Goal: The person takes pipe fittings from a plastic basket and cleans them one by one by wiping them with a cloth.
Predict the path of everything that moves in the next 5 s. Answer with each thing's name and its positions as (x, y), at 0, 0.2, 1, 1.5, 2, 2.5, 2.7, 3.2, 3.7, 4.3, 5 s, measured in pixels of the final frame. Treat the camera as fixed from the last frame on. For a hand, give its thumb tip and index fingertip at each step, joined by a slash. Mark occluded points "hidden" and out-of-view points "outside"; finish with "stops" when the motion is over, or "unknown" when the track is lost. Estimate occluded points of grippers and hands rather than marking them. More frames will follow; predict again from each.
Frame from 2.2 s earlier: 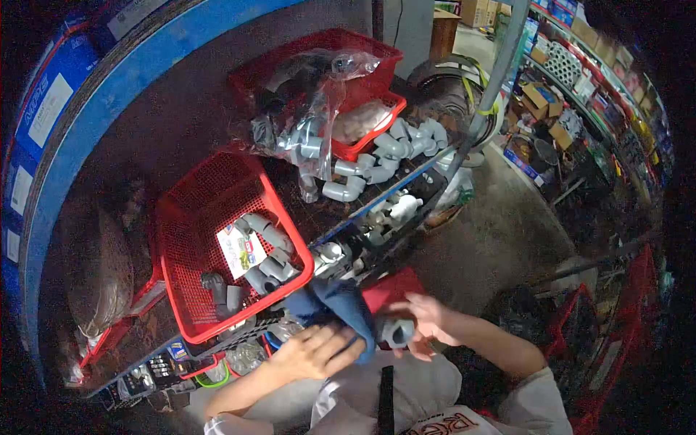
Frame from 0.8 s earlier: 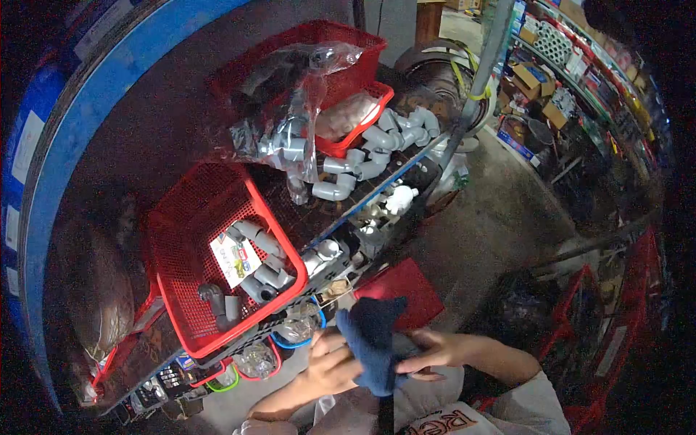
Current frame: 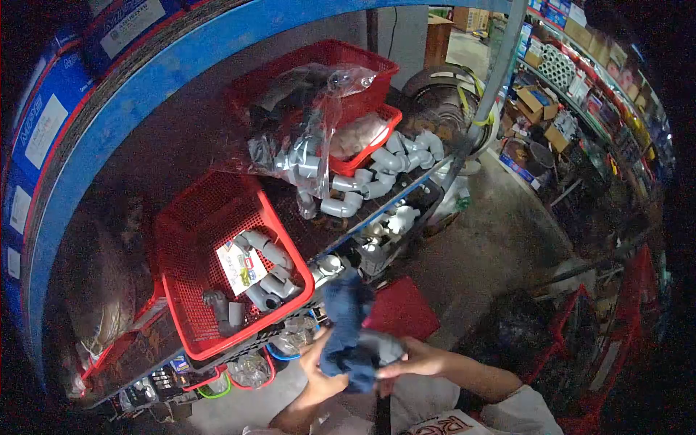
blue cloth: (348, 332) (364, 334) (365, 343) (378, 330) (344, 336) (352, 325) (357, 323) (369, 361) (366, 382) (347, 371) (352, 336)
gray PVC elbow fitting: (383, 348) (385, 348) (382, 351) (393, 357) (384, 368) (384, 349) (387, 342) (395, 362) (385, 362) (375, 357) (373, 339)
left hand: (344, 350)/(325, 326) (366, 355)/(338, 304) (375, 369)/(359, 327) (375, 338)/(363, 320) (328, 342)/(340, 329) (359, 333)/(364, 321) (365, 341)/(367, 324) (361, 372)/(380, 342) (365, 380)/(373, 358) (342, 367)/(354, 346) (368, 361)/(367, 340)
right hand: (380, 374)/(370, 361) (380, 369)/(379, 348) (390, 378)/(397, 382) (377, 366)/(372, 341) (419, 389)/(396, 401) (396, 370)/(365, 400) (396, 360)/(373, 358) (395, 379)/(394, 369) (387, 363)/(371, 350) (377, 379)/(380, 373) (388, 342)/(366, 348)

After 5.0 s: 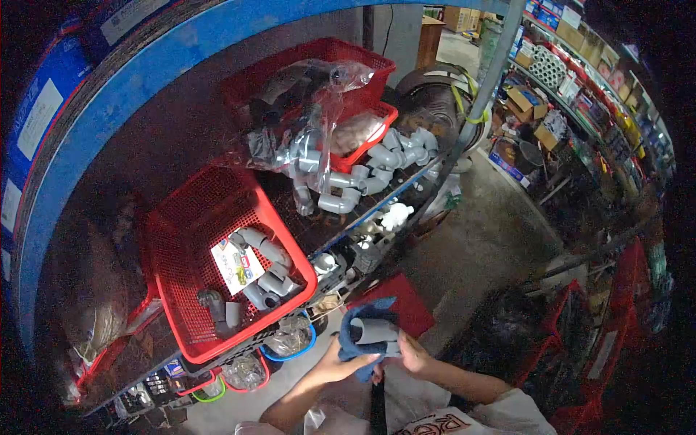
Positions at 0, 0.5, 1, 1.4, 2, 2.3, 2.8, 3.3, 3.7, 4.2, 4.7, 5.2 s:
blue cloth: (357, 332) (340, 326) (349, 343) (363, 347) (355, 363) (349, 388) (339, 373) (349, 366) (335, 366) (316, 334) (275, 365) (199, 401)
gray PVC elbow fitting: (377, 334) (370, 312) (378, 325) (395, 353) (385, 359) (375, 355) (383, 342) (379, 346) (352, 338) (347, 347) (311, 362) (212, 393)
left hand: (374, 357)/(372, 335) (353, 326)/(346, 303) (348, 356)/(350, 321) (351, 356)/(364, 346) (355, 362)/(363, 338) (362, 366)/(380, 365) (347, 363)/(329, 337) (362, 365)/(350, 353) (300, 329)/(324, 322) (346, 363)/(336, 334) (309, 371)/(285, 344) (206, 407)/(197, 380)
right hand: (393, 336)/(370, 344) (384, 308)/(370, 349) (370, 349)/(371, 357) (399, 339)/(386, 367) (388, 381)/(377, 361) (386, 357)/(370, 333) (386, 356)/(369, 345) (369, 377)/(362, 343) (355, 352)/(352, 323) (349, 320)/(325, 350) (313, 347)/(300, 367) (231, 389)/(242, 405)

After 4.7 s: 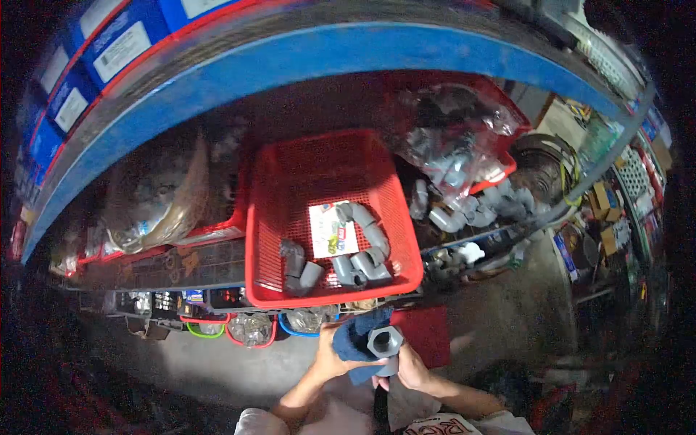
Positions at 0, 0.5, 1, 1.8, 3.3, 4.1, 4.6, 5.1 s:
blue cloth: (356, 339) (244, 345) (207, 294) (183, 289) (442, 293) (443, 303) (364, 294) (361, 318)
gray PVC elbow fitting: (385, 348) (264, 342) (205, 266) (215, 261) stops
gray PVC elbow fitting: (355, 212) (355, 212) (355, 212) (355, 212) (355, 212) (356, 215) (345, 309) (341, 319)
left hand: (386, 355)/(376, 323) (255, 355)/(251, 324) (203, 271)/(205, 278) (179, 293)/(176, 276) (348, 319)/(350, 306) (342, 226)/(335, 214) (348, 323)/(334, 291) (349, 330)/(327, 305)
right hand: (395, 335)/(369, 349) (294, 346)/(291, 365) (290, 295)/(293, 295) (245, 338)/(250, 298) (512, 289)/(502, 269) (485, 295)/(467, 275) (366, 309)/(360, 288) (354, 320)/(355, 309)

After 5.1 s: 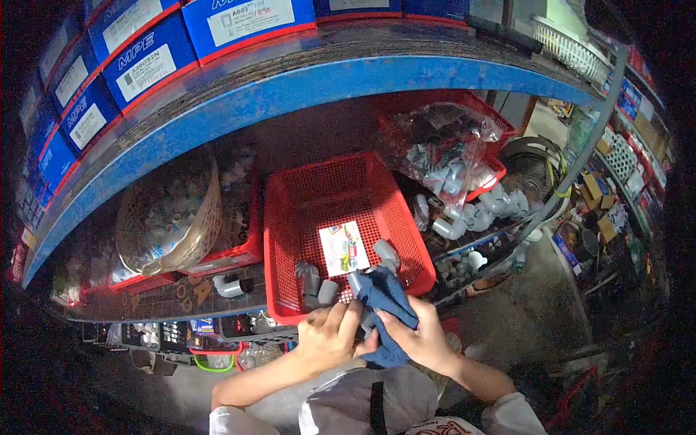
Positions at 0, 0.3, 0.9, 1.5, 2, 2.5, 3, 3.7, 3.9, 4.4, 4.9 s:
blue cloth: (388, 313) (390, 314) (391, 381) (396, 299) (374, 370) (382, 311) (375, 337) (388, 326) (375, 333) (381, 339) (377, 371)
gray PVC elbow fitting: (367, 321) (361, 329) (380, 356) (373, 338) (357, 337) (351, 328) (351, 327) (324, 316) (337, 317) (348, 335) (361, 353)
left hand: (377, 328)/(354, 307) (369, 337)/(353, 324) (362, 357)/(374, 351) (371, 334)/(374, 340) (362, 349)/(344, 326) (330, 314)/(354, 334) (342, 328)/(342, 325) (314, 318)/(316, 325) (320, 319)/(329, 326) (331, 334)/(341, 335) (360, 364)/(345, 343)
right hand: (382, 315)/(381, 307) (381, 339)/(391, 323) (379, 322)/(362, 329) (385, 332)/(396, 315) (391, 309)/(371, 311) (384, 333)/(379, 318) (380, 335)/(385, 293) (407, 324)/(407, 310) (395, 335)/(384, 328) (383, 350)/(389, 300) (376, 360)/(368, 335)

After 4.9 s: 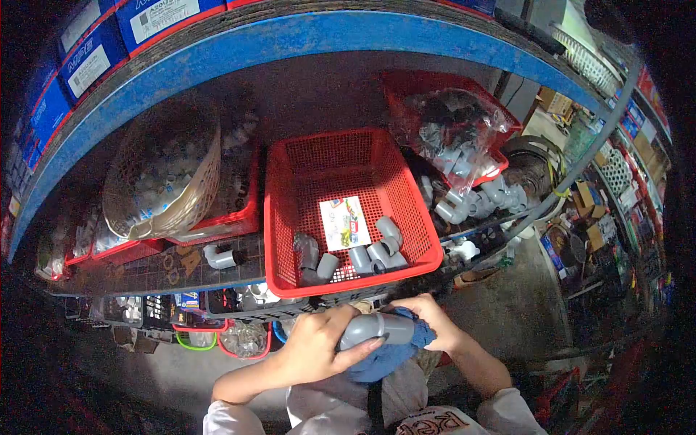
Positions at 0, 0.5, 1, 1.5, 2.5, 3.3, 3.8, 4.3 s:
blue cloth: (389, 350) (382, 353) (376, 365) (377, 363) (384, 363) (380, 333) (358, 342) (399, 340)
gray PVC elbow fitting: (375, 330) (371, 329) (356, 340) (370, 335) (367, 344) (334, 340) (331, 326) (375, 336)
left hand: (375, 341)/(359, 318) (366, 337)/(358, 322) (358, 329)/(359, 313) (365, 344)/(360, 322) (366, 313)/(373, 327) (353, 355)/(330, 301) (324, 322)/(327, 288) (345, 347)/(373, 375)
right hand: (389, 338)/(380, 310) (387, 341)/(381, 312) (374, 358)/(369, 334) (392, 342)/(384, 322) (389, 365)/(380, 336) (370, 331)/(366, 306) (362, 348)/(348, 325) (374, 346)/(384, 308)

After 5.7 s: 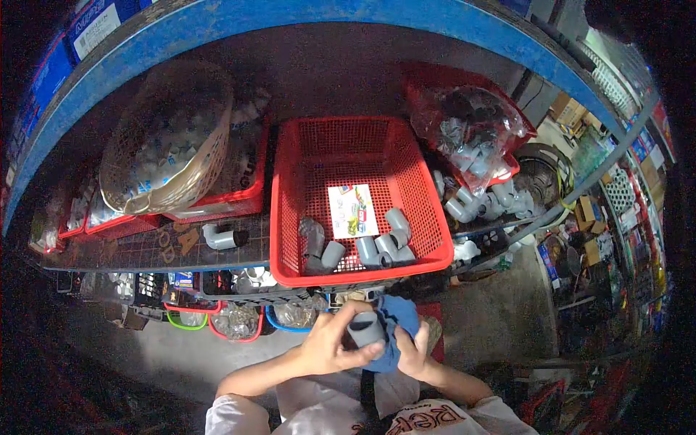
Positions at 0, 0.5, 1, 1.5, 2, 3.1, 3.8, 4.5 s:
blue cloth: (396, 328) (413, 328) (427, 324) (403, 350) (385, 356) (387, 347) (390, 314) (402, 309)
gray PVC elbow fitting: (367, 330) (381, 326) (394, 330) (400, 333) (397, 341) (380, 326) (368, 345) (378, 338)
left hand: (378, 346)/(370, 312) (390, 334)/(384, 304) (402, 350)/(404, 311) (395, 332)/(398, 311) (389, 355)/(398, 322) (373, 333)/(371, 321) (366, 355)/(357, 331) (368, 337)/(376, 345)
right hand: (389, 331)/(388, 314) (411, 324)/(403, 309) (423, 319)/(412, 305) (429, 334)/(414, 291) (413, 342)/(394, 311) (400, 332)/(395, 323) (384, 338)/(397, 287) (398, 342)/(412, 311)

